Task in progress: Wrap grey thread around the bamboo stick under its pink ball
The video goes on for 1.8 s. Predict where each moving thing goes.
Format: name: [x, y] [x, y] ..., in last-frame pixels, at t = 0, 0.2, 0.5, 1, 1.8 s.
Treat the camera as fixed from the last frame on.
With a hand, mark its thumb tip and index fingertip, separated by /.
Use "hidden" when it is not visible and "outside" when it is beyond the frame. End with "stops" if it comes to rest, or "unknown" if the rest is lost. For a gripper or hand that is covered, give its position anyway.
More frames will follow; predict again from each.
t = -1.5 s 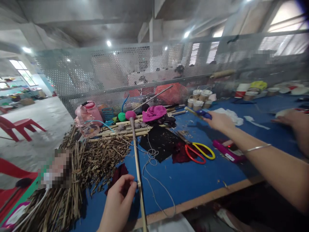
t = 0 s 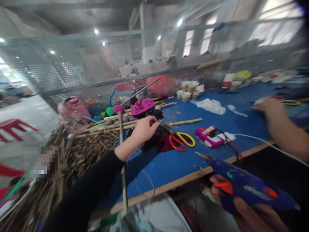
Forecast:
blue hot glue gun: hidden [200, 192] [176, 213] [173, 209] [155, 208]
left hand: [158, 125]/[155, 124] [123, 156]/[119, 163] [127, 176]/[123, 163] [121, 169]/[125, 169] [122, 170]/[126, 169]

